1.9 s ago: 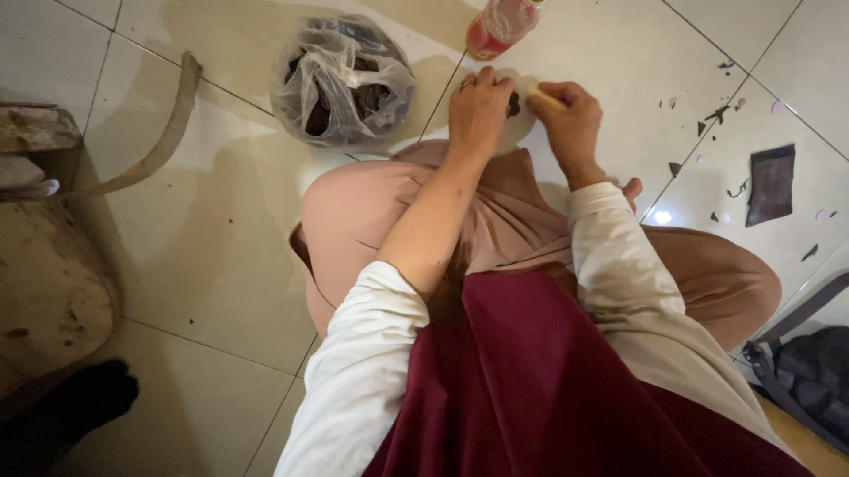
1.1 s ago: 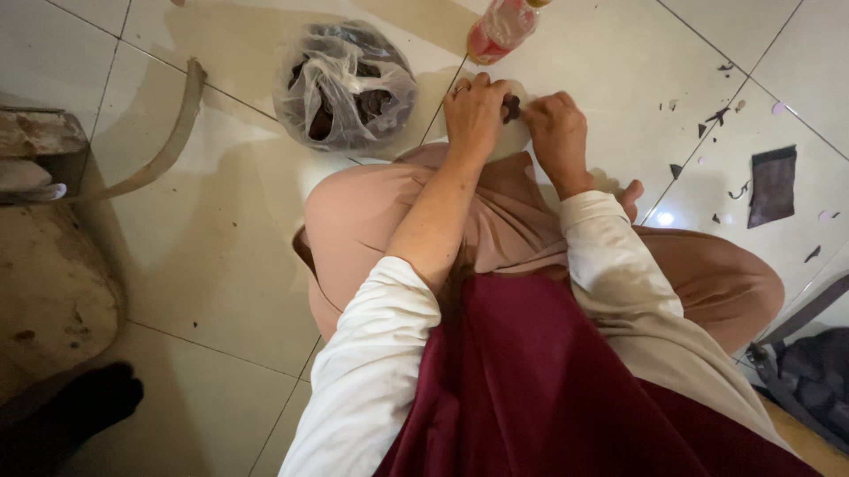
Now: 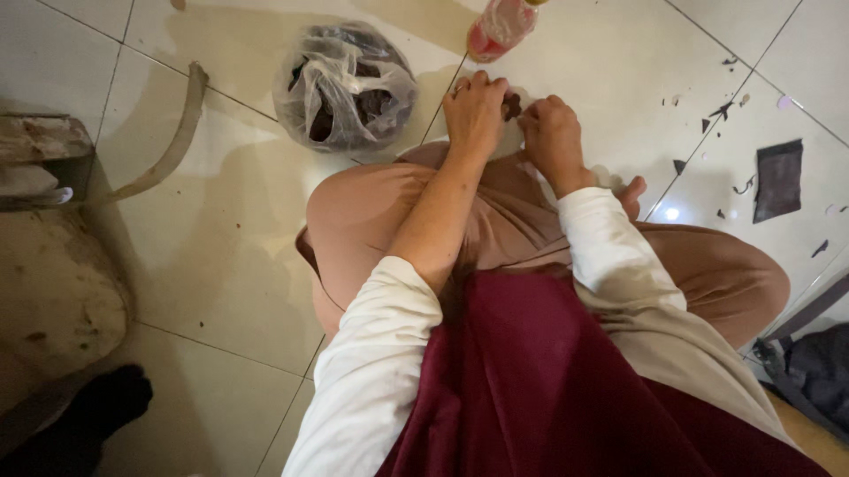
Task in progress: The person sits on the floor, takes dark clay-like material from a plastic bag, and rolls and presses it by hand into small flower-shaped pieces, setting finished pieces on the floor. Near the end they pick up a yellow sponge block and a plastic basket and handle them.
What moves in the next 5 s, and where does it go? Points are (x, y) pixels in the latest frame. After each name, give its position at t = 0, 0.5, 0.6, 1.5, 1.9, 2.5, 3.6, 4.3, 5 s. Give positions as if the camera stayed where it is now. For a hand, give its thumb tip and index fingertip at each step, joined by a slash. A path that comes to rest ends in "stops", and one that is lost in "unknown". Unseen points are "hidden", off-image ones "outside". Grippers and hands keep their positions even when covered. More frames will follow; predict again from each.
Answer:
dark brown flower-shaped piece: (511, 105) (509, 106) (511, 105) (510, 106) (509, 103) (508, 104) (504, 102) (504, 108) (530, 112)
small pale yellow sponge piece: hidden hidden hidden hidden hidden hidden hidden (571, 87) (589, 71)
left hand: (500, 103)/(504, 91) (501, 103)/(504, 92) (504, 106)/(505, 94) (501, 106)/(504, 93) (498, 104)/(502, 92) (503, 106)/(504, 94) (495, 97)/(502, 91) (497, 102)/(495, 90) (512, 121)/(520, 109)
right hand: (523, 111)/(529, 111) (520, 111)/(527, 110) (523, 109)/(528, 108) (531, 112)/(526, 113) (521, 104)/(519, 109) (521, 106)/(521, 107) (511, 113)/(512, 108) (563, 83)/(567, 84) (583, 70)/(589, 72)

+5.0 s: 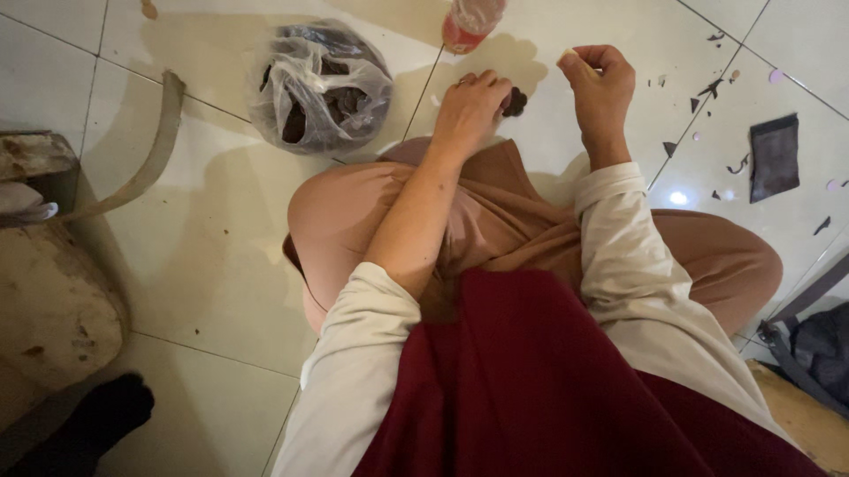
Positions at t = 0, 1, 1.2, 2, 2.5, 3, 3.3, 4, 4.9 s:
small pale yellow sponge piece: (572, 57) hidden hidden hidden hidden hidden hidden (643, 91) hidden
left hand: (498, 112)/(504, 100) (496, 122)/(508, 106) (492, 129)/(508, 105) (498, 127)/(508, 114) (498, 127)/(510, 102) (501, 127)/(512, 102) (500, 121)/(511, 104) (505, 110)/(520, 102) (499, 107)/(505, 98)
right hand: (566, 56)/(572, 57) (521, 91)/(523, 90) (522, 85)/(522, 82) (511, 82)/(514, 83) (519, 83)/(523, 81) (528, 89)/(534, 88) (531, 82)/(540, 81) (637, 93)/(638, 99) (514, 115)/(514, 111)

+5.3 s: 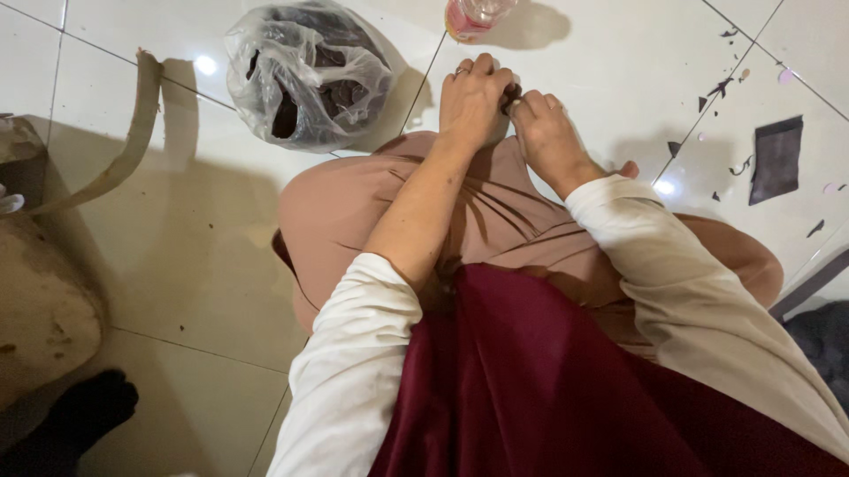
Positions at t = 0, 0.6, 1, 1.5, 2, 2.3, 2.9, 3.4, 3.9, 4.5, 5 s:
small pale yellow sponge piece: hidden hidden (537, 111) (521, 120) (536, 101) (519, 116) (516, 101) (520, 104) (527, 106) (534, 109) (537, 106)
left hand: (502, 102)/(510, 92) (502, 102)/(508, 90) (504, 101)/(512, 89) (504, 100)/(510, 91) (503, 98)/(510, 88) (505, 99)/(506, 90) (501, 101)/(495, 81) (497, 98)/(499, 95) (494, 98)/(498, 92) (497, 107)/(496, 87) (499, 101)/(503, 86)
right hand: (521, 120)/(515, 112) (516, 117)/(522, 113) (526, 108)/(532, 103) (516, 124)/(520, 115) (526, 100)/(533, 94) (515, 119)/(521, 109) (519, 104)/(519, 98) (515, 102)/(519, 95) (523, 98)/(518, 95) (531, 109)/(535, 105) (524, 113)/(532, 106)

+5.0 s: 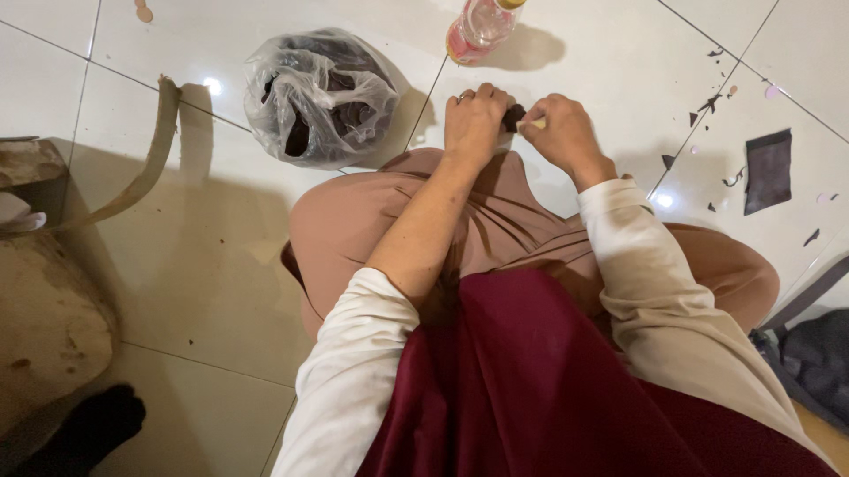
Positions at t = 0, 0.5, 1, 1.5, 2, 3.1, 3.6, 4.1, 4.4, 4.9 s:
small pale yellow sponge piece: (535, 123) (528, 113) (518, 116) (525, 99) (511, 110) hidden (515, 116) (511, 110) (526, 107) (527, 101)
left hand: (498, 118)/(502, 105) (502, 146)/(510, 130) (491, 167)/(510, 121) (493, 165)/(510, 121) (496, 173)/(509, 127) stops
right hand: (522, 130)/(530, 123) (519, 114)/(522, 108) (510, 115)/(512, 110) (510, 105)/(513, 102) (506, 113)/(508, 109) (507, 106)/(509, 103) (507, 121)/(510, 116) (506, 108)/(508, 106) (512, 113)/(515, 107) (508, 101)/(511, 99)

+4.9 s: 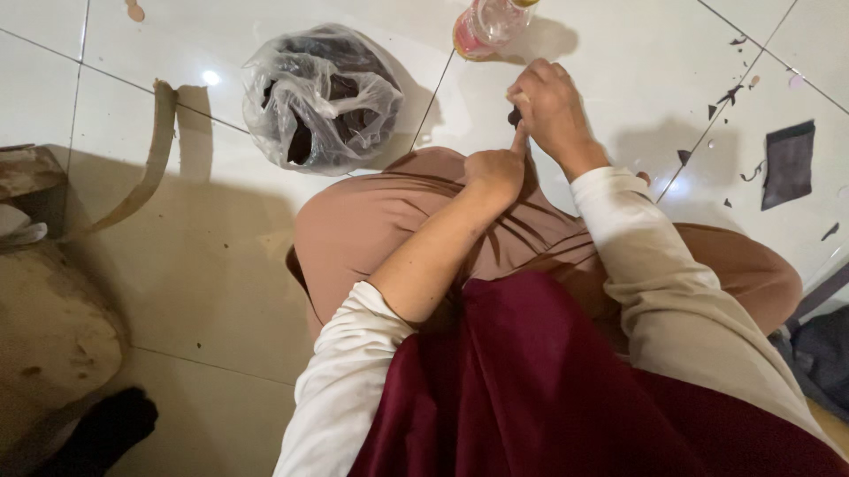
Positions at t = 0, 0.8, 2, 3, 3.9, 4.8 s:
dark brown flower-shaped piece: (516, 117) (523, 113) (522, 113) (515, 93) stops
small pale yellow sponge piece: (537, 94) (540, 84) (539, 97) (556, 75) (530, 87) (522, 88)
left hand: (507, 167)/(518, 121) (504, 167)/(518, 118) (505, 164)/(518, 118) (502, 145)/(510, 95) (511, 145)/(512, 98) (503, 148)/(504, 99)
right hand: (517, 95)/(520, 92) (526, 91)/(532, 86) (528, 98)/(535, 95) (539, 76)/(551, 69) (520, 93)/(525, 81) (530, 82)/(528, 81)

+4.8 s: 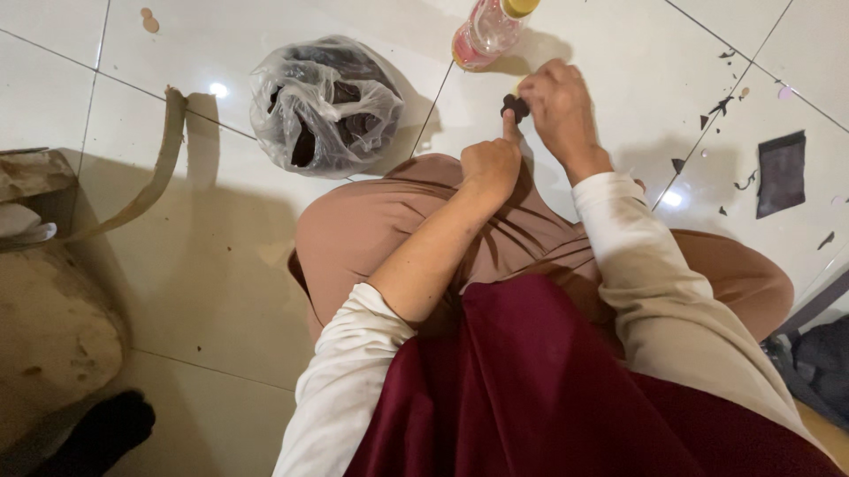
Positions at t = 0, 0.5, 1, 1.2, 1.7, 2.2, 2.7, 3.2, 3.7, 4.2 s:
small pale yellow sponge piece: (519, 99) (514, 99) (522, 99) (526, 100) (534, 100) hidden hidden hidden (517, 100) (579, 53)
right hand: (527, 94)/(525, 92) (521, 97)/(519, 96) (530, 102)/(532, 102) (529, 106)/(530, 106) (537, 105)/(536, 105) (534, 108)/(534, 109) (530, 109)/(532, 108) (522, 115)/(528, 115) (525, 103)/(521, 100) (559, 49)/(562, 37)

